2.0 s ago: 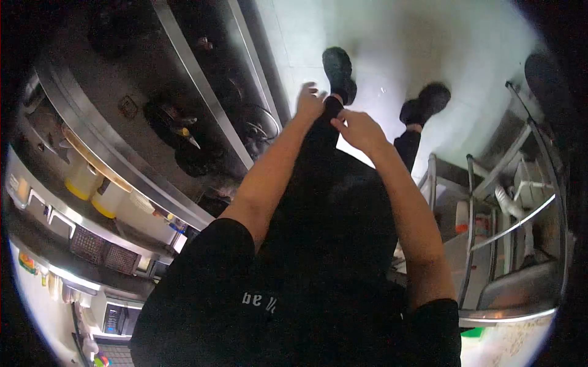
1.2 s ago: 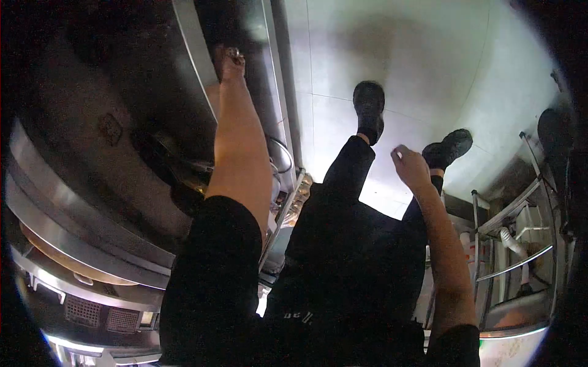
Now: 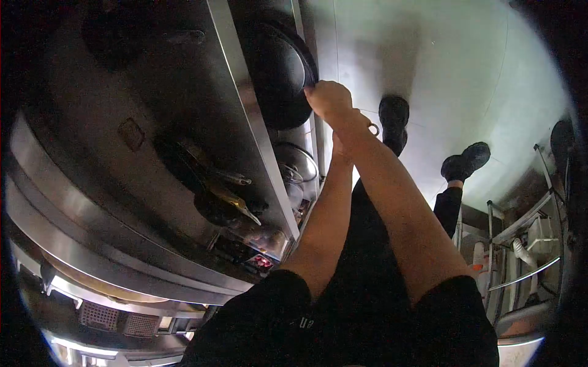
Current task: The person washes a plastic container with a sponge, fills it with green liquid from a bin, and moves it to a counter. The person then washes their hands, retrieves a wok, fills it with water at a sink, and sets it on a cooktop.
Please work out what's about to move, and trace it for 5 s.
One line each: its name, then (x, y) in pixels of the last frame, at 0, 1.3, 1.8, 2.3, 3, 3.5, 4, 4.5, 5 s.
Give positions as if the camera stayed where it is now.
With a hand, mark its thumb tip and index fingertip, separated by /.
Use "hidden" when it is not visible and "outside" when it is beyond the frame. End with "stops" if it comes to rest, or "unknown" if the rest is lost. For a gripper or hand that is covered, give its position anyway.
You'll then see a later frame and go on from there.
large black wok with wooden handle: (277, 73) (459, 98) (434, 99) (439, 96) (479, 127) (470, 153) hidden hidden hidden
round glass lid: (273, 73) (454, 88) (433, 92) (400, 82) (269, 62) (254, 45) hidden hidden hidden
dark pan with orange wooden handle: (282, 92) (269, 61) (258, 88) (258, 88) (258, 88) (258, 88) hidden hidden hidden
left hand: (332, 118)/(351, 111) (290, 110)/(300, 105) (402, 99)/(383, 69) (389, 87)/(378, 75) (269, 68)/(264, 69) (260, 55)/(257, 61) (437, 221)/(452, 192) unknown
right hand: (307, 87)/(320, 94) (511, 188)/(511, 199) (475, 178)/(476, 192) (462, 162)/(465, 180) (480, 196)/(485, 207) (478, 228)/(477, 222) outside outside outside

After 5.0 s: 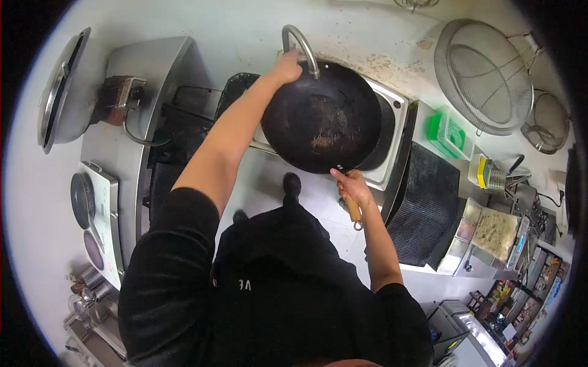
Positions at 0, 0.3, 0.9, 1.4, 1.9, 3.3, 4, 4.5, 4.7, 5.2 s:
large black wok with wooden handle: (322, 117) (327, 118) (322, 115) (306, 118) (291, 125) (317, 113) stops
left hand: (296, 64)/(297, 51) (311, 61)/(305, 57) (312, 67)/(311, 63) (234, 136)/(223, 116) (219, 167)/(207, 147) (245, 141)/(233, 128) (269, 127)/(259, 129) stops
right hand: (332, 170)/(343, 182) (336, 170)/(345, 181) (332, 168)/(343, 181) (334, 165)/(345, 178) (325, 157)/(326, 184) (349, 153)/(352, 168) (355, 149)/(362, 155) (355, 149)/(361, 156) (354, 149)/(360, 157) (354, 149)/(357, 162)

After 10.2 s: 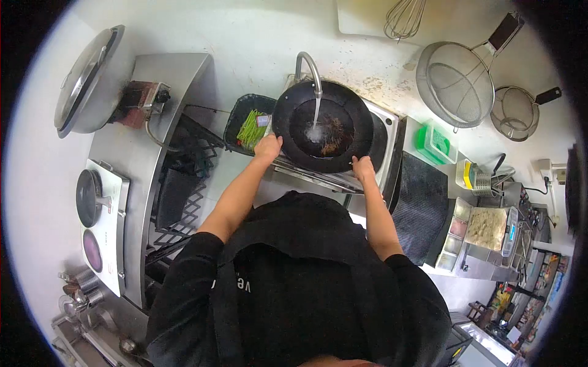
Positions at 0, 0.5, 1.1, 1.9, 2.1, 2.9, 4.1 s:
large black wok with wooden handle: (322, 127) (323, 127) (325, 127) (322, 126) (323, 127) (332, 134) (327, 129)
right hand: (354, 156)/(365, 162) (356, 158)/(366, 164) (370, 146)/(379, 146) unknown

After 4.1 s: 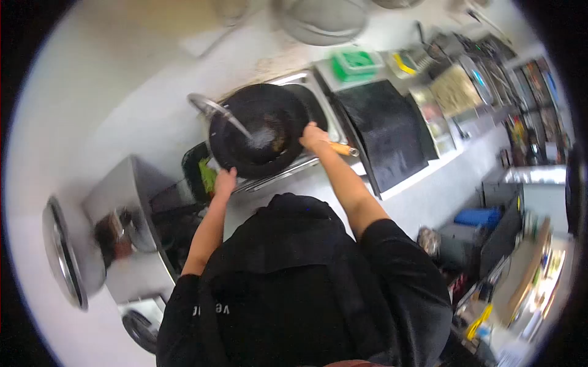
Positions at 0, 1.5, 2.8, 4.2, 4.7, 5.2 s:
large black wok with wooden handle: (259, 131) (254, 134) (246, 123) (266, 129) stops
left hand: (233, 167)/(227, 175) (232, 168)/(228, 175) (285, 198)/(312, 169) (220, 106)/(219, 107) stops

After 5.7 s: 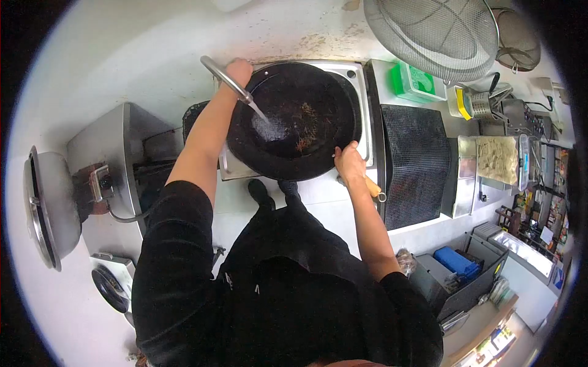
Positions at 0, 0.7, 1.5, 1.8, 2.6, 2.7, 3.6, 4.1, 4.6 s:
left hand: (245, 70)/(243, 69) (246, 71)/(244, 69) (248, 67)/(243, 66) (246, 69)/(242, 68) (244, 70)/(242, 69) (244, 70)/(242, 68) (244, 73)/(243, 69) (231, 102)/(221, 103) (235, 102)/(227, 103)
right hand: (338, 149)/(354, 149) (337, 148)/(354, 147) (338, 148)/(352, 148) (338, 148)/(352, 148) (339, 147)/(352, 148) (338, 148)/(352, 148) (337, 147)/(353, 148) (338, 138)/(351, 137) (346, 129)/(360, 126)

